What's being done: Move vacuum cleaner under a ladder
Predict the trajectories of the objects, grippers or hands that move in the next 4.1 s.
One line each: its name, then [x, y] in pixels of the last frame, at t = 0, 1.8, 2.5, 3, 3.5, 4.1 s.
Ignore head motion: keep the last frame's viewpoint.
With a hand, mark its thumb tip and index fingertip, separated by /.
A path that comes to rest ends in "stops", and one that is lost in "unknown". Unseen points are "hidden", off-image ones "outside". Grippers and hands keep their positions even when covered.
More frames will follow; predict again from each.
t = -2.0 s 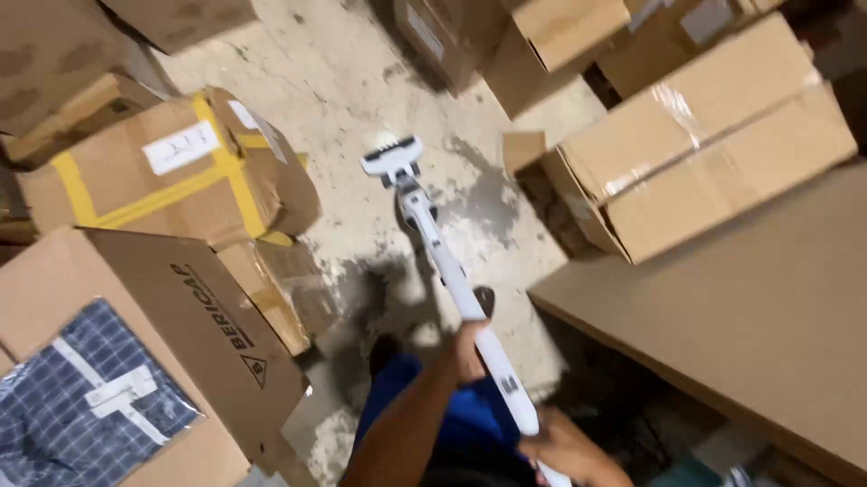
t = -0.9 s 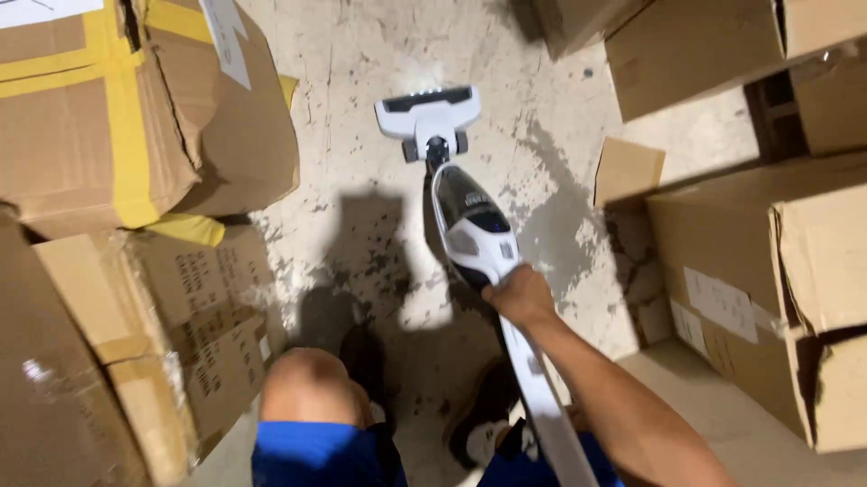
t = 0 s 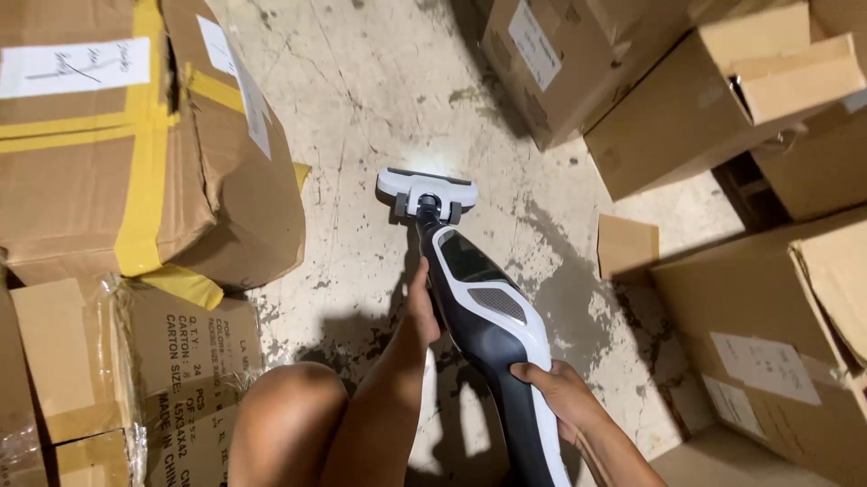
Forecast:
white and black stick vacuum cleaner: [494, 322] [455, 307] [456, 318] [489, 339] [518, 336] [522, 327]
left hand: [427, 254]/[458, 267] [421, 187]/[420, 197] [427, 193]/[426, 205] [485, 235]/[459, 250] [482, 243]/[490, 259] [479, 254]/[470, 262]
right hand: [516, 364]/[532, 371] [520, 406]/[494, 416] [516, 387]/[472, 426] unknown

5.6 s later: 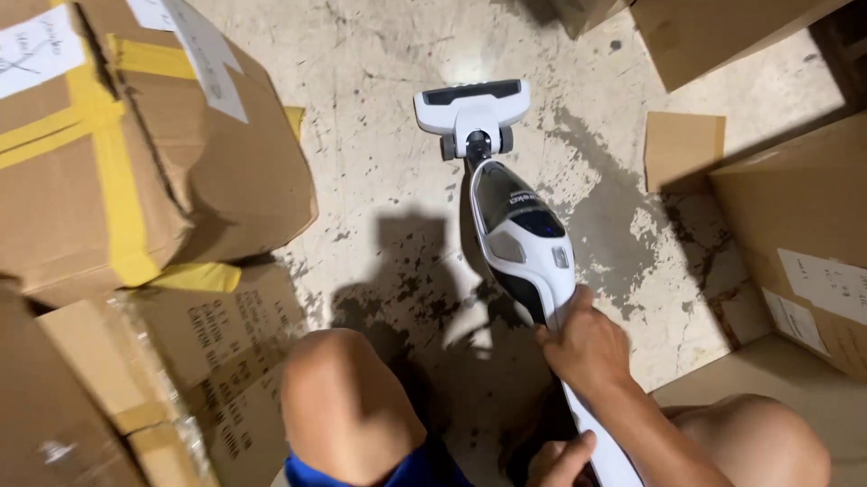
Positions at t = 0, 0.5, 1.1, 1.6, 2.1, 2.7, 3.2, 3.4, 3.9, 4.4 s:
white and black stick vacuum cleaner: [538, 268] [578, 305] outside hidden outside outside outside hidden hidden hidden
right hand: [540, 327]/[575, 309] [603, 376]/[617, 364] unknown

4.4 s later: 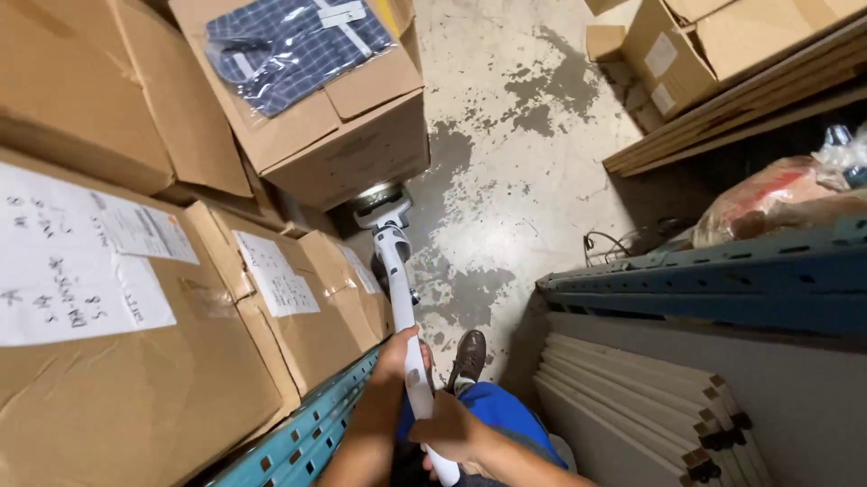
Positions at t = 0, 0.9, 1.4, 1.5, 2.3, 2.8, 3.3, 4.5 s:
white and black stick vacuum cleaner: [404, 311] [402, 334] [397, 386] [398, 393] [359, 457] outside outside outside
left hand: [419, 325]/[423, 342] [447, 381]/[446, 384] [436, 461]/[431, 460] [432, 469]/[429, 469] [365, 478]/outside outside outside outside
right hand: [416, 437]/[421, 429] [427, 440]/[437, 434] outside outside outside outside outside outside

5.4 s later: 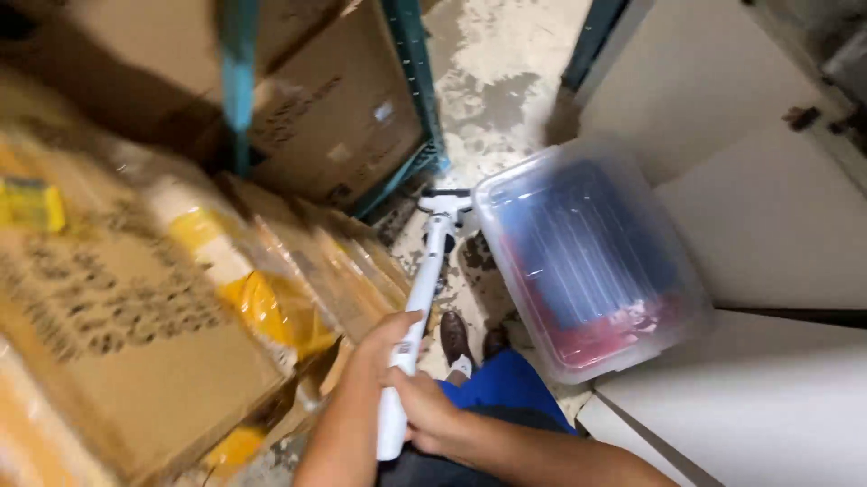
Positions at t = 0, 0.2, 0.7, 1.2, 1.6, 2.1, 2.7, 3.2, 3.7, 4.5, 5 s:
white and black stick vacuum cleaner: [423, 295] [438, 306] [436, 357] [434, 432] outside outside outside outside outside outside outside
left hand: [423, 307]/[422, 321] [444, 325]/[445, 338] [448, 366]/[450, 381] [450, 438]/[447, 449] outside outside outside outside outside outside outside
right hand: [380, 375]/[376, 380] [422, 401]/[423, 410] [425, 471]/[427, 472] outside outside outside outside outside outside outside outside

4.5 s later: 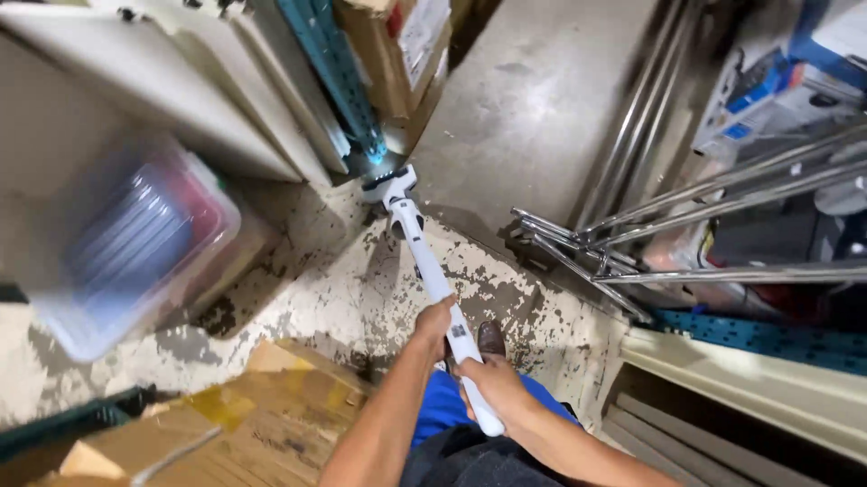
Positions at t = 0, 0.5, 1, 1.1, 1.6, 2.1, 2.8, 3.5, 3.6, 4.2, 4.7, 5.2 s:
white and black stick vacuum cleaner: [433, 277] [449, 287] [412, 232] [403, 217] [369, 194] [387, 217] [465, 166] [541, 109] [550, 91] outside outside outside
left hand: [457, 294]/[462, 307] [471, 313]/[472, 324] [419, 264]/[414, 275] [409, 253]/[404, 263] [376, 236]/[372, 247] [389, 256]/[385, 264] [455, 210]/[448, 223] [528, 159]/[523, 176] [536, 145]/[533, 161] [583, 42]/[576, 63] outside outside
right hand: [459, 368]/[456, 374] [445, 384]/[447, 395] [368, 312]/[372, 311] [351, 296]/[352, 297] [298, 262]/[297, 264] [307, 269]/[305, 272] [391, 229]/[395, 226] [510, 170]/[510, 170] [521, 152]/[523, 151] [587, 5]/[584, 11] outside outside

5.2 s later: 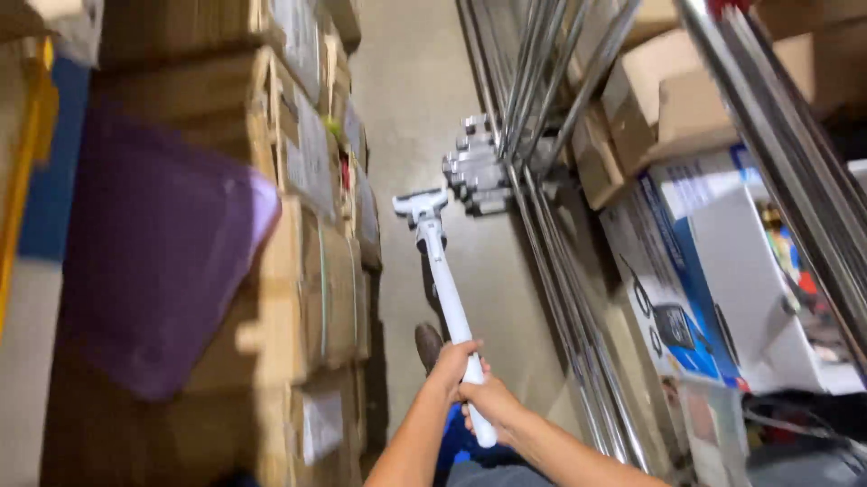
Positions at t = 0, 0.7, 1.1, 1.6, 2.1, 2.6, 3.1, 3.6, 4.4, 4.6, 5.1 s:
white and black stick vacuum cleaner: [448, 298] [405, 150] [409, 77] outside outside outside outside outside outside outside outside
left hand: [482, 341]/[478, 348] [431, 199]/[430, 203] [434, 121]/[432, 130] [415, 44]/[416, 52] outside outside outside outside outside outside outside
right hand: [462, 395]/[464, 388] [400, 208]/[407, 208] [411, 124]/[415, 125] [387, 29]/[393, 31] outside outside outside outside outside outside outside

